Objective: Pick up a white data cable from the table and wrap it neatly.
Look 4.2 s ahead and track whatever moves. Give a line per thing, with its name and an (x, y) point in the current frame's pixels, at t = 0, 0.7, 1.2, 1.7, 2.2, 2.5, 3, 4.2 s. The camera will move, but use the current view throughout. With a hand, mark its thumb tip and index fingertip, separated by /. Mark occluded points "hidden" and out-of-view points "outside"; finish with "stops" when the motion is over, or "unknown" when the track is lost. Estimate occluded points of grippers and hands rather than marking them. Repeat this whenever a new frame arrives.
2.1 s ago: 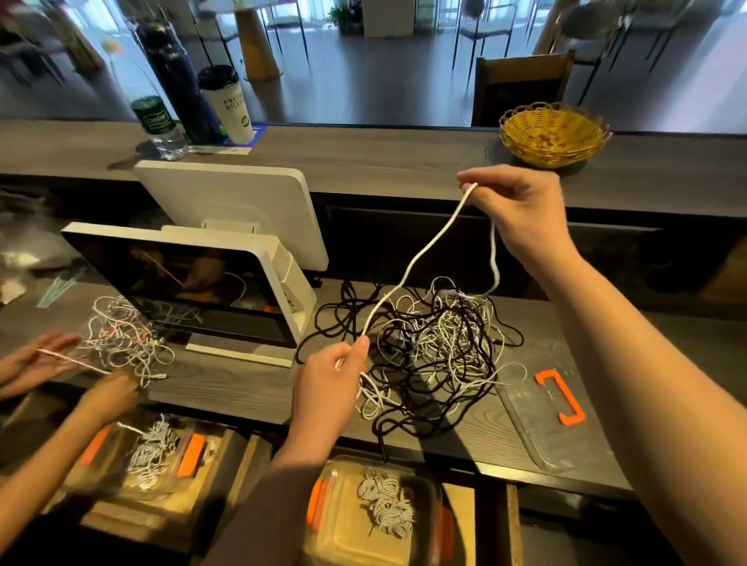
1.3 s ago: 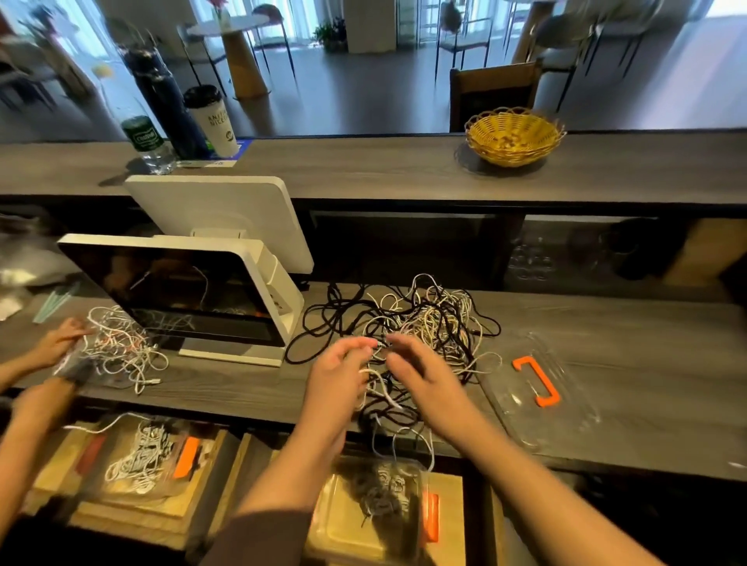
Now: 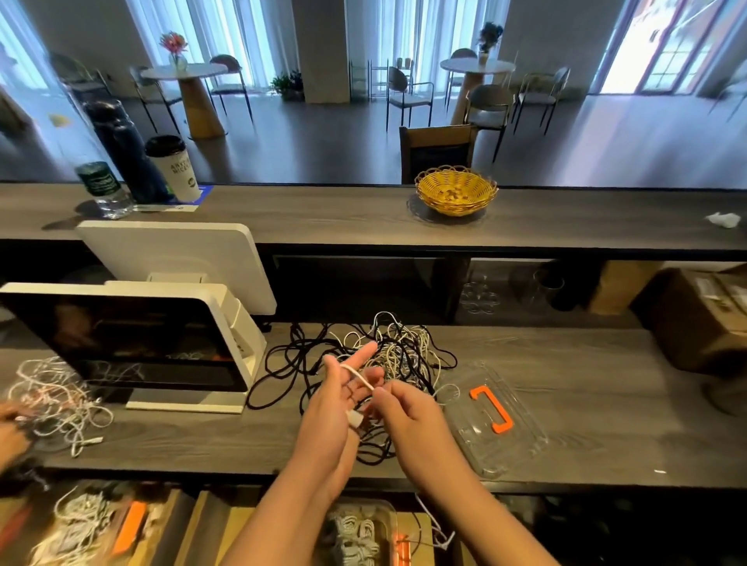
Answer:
white data cable: (360, 385) (308, 386) (355, 409) (373, 434) (346, 425) (332, 426) (315, 426) (351, 458)
left hand: (335, 353)/(383, 344) (279, 344)/(324, 335) (362, 371)/(398, 402) (397, 447)/(380, 490) (336, 386)/(379, 381) (312, 380)/(366, 373) (296, 373)/(343, 366) (370, 474)/(397, 505)
right hand: (374, 388)/(364, 415) (321, 437)/(330, 468) (348, 423)/(349, 432) (389, 404)/(400, 403) (379, 419)/(379, 438) (353, 447)/(345, 473) (324, 484)/(328, 505) (364, 428)/(397, 444)

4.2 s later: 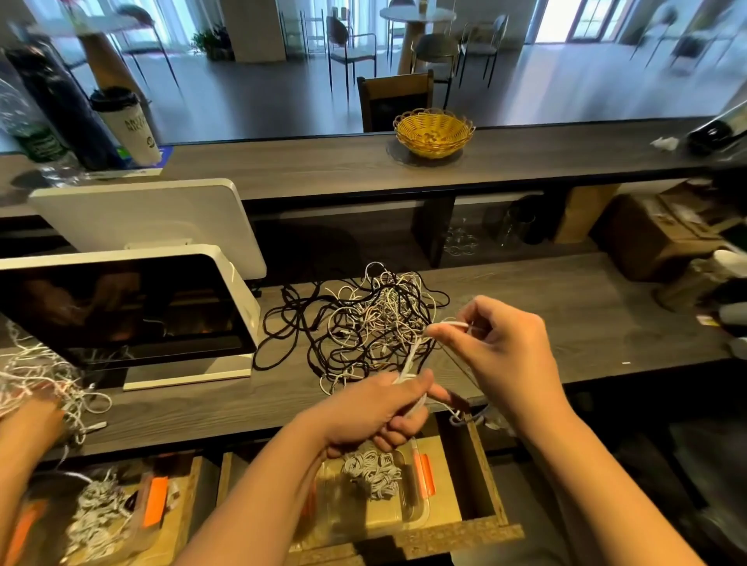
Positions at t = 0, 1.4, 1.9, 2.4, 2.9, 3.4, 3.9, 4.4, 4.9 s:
white data cable: (412, 362) (348, 343) (373, 345) (409, 362) (366, 334) (328, 326) (315, 319) (340, 337) (386, 336)
left hand: (432, 371)/(455, 397) (319, 291)/(356, 282) (375, 303)/(413, 324) (428, 327)/(439, 360) (369, 299)/(402, 305) (295, 280)/(340, 263) (298, 281)/(332, 272) (336, 298)/(389, 335) (411, 326)/(416, 356)
right hand: (423, 331)/(455, 339) (355, 391)/(371, 418) (369, 364)/(371, 389) (401, 333)/(444, 341) (421, 312)/(432, 335) (366, 357)/(373, 376) (319, 399)/(326, 414) (342, 340)/(338, 357) (396, 302)/(407, 307)

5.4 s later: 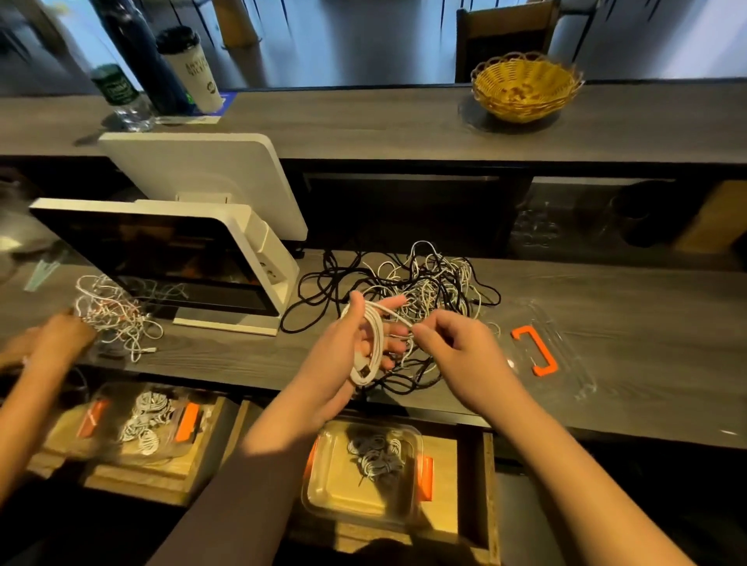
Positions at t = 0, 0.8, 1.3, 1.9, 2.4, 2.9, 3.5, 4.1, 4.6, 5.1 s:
white data cable: (369, 343) (312, 327) (318, 335) (333, 374) (343, 348) (326, 338) (331, 314) (361, 321) (372, 349) (364, 330)
left hand: (362, 291)/(410, 300) (269, 289)/(315, 268) (306, 290)/(351, 295) (344, 308)/(361, 382) (356, 330)/(392, 341) (291, 294)/(331, 274) (336, 277)/(372, 308) (346, 282)/(366, 275) (361, 304)/(368, 337) (332, 285)/(350, 325)
right hand: (412, 326)/(418, 347) (345, 383)/(352, 409) (313, 400)/(327, 424) (337, 344)/(355, 351) (381, 314)/(400, 339) (355, 343)/(364, 376) (350, 343)/(344, 373) (371, 327)/(355, 337) (371, 353)/(363, 361) (386, 328)/(386, 348)

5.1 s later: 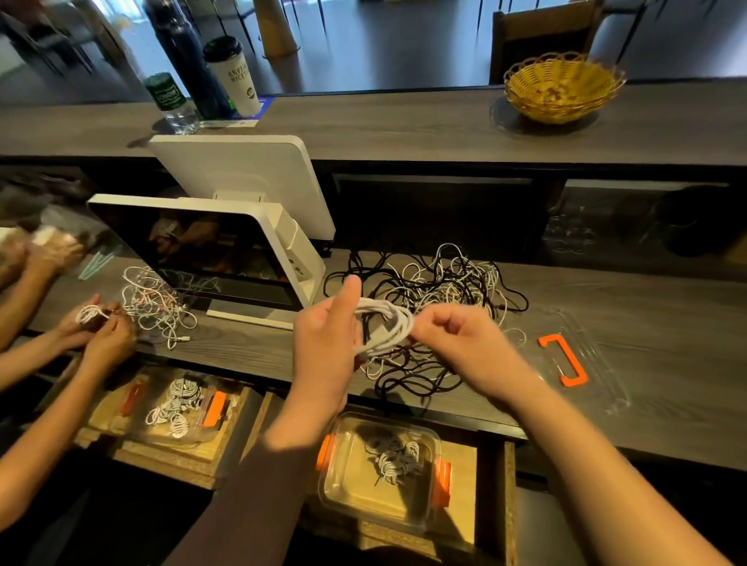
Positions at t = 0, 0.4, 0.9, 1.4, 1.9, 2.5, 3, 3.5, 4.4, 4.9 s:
white data cable: (384, 324) (381, 315) (420, 351) (428, 324) (418, 316) (403, 361) (437, 380) (376, 324) (421, 403) (379, 338)
left hand: (355, 279)/(370, 319) (346, 272)/(353, 327) (413, 309)/(400, 355) (411, 305)/(430, 343) (411, 311)/(420, 338) (416, 364)/(412, 378) (420, 391)/(433, 401) (363, 324)/(374, 323) (407, 406)/(417, 405) (362, 347)/(369, 335)
right hand: (406, 323)/(405, 343) (369, 357)/(379, 383) (420, 326)/(414, 332) (422, 334)/(419, 349) (413, 357)/(428, 385) (417, 364)/(415, 364) (432, 344)/(450, 353) (404, 372)/(407, 379) (420, 344)/(432, 348) (402, 379)/(394, 379)

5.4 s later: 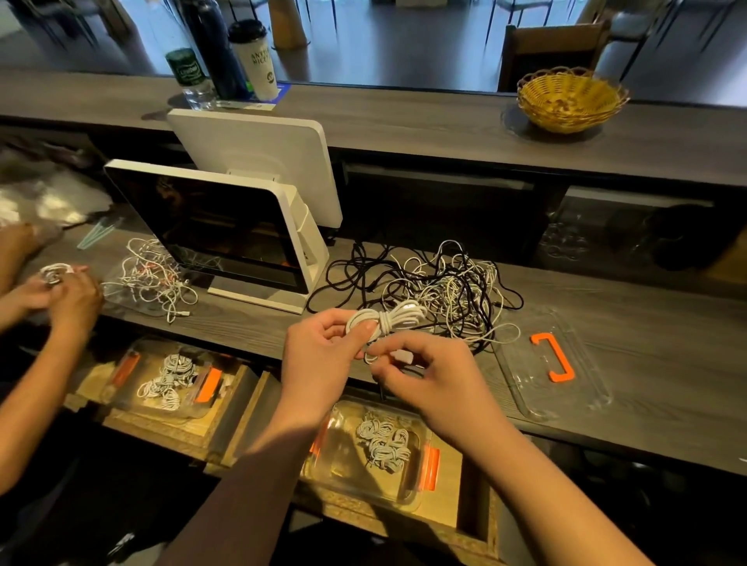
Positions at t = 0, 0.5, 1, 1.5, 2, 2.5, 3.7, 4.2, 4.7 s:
white data cable: (385, 320) (384, 335) (411, 355) (407, 358) (393, 336) (403, 342) (420, 338) (434, 327) (432, 330)
left hand: (370, 322)/(371, 314) (390, 343)/(396, 336) (408, 355)/(419, 337) (405, 349)/(414, 336) (388, 337)/(383, 322) (386, 340)/(396, 324) (415, 325)/(415, 367) (413, 309)/(425, 349) (409, 309)/(394, 340)
right hand: (376, 363)/(364, 352) (390, 337)/(387, 343) (417, 326)/(413, 349) (415, 333)/(395, 331) (393, 348)/(394, 332) (413, 351)/(398, 339) (434, 340)/(424, 336) (433, 338)/(440, 320) (444, 316)/(429, 321)

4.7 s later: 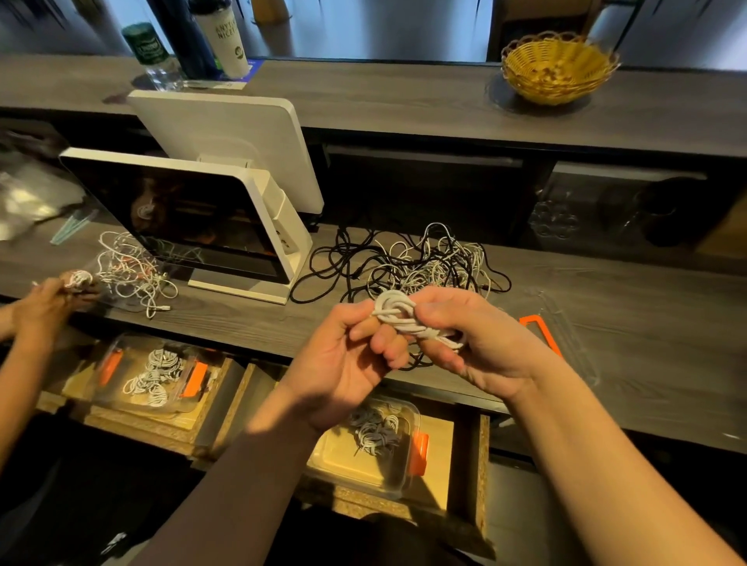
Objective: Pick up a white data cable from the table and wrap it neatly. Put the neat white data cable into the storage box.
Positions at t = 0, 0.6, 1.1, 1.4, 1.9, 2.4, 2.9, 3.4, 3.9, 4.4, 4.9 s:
white data cable: (411, 320) (386, 387) (372, 420) stops
white data cable: hidden (359, 338) (359, 338) (359, 338) (358, 333) (360, 320) (366, 279) (362, 267) (357, 291) (390, 285) (400, 269)
tangle of black and white cables: (420, 268) (420, 268) (420, 268) (420, 268) (420, 268) (420, 268) (346, 241) (377, 269) (392, 273) (393, 243) (408, 251)
left hand: (375, 303)/(358, 338) (365, 381)/(365, 376) (351, 408)/(351, 404) (350, 383)/(353, 381) (354, 344)/(354, 339) (354, 323)/(354, 335) (342, 282)/(345, 301) (297, 271)/(300, 289) (301, 254)/(311, 268) (385, 281)/(389, 303) (366, 236)/(367, 261)
right hand: (411, 311)/(396, 316) (392, 389)/(394, 381) (383, 412)/(402, 397) (387, 370)/(394, 377) (370, 336)/(367, 344) (367, 320)/(371, 327) (376, 280)/(394, 288) (417, 270)/(436, 270) (417, 284)/(416, 282) (396, 288)/(393, 279) (427, 297)/(429, 296)

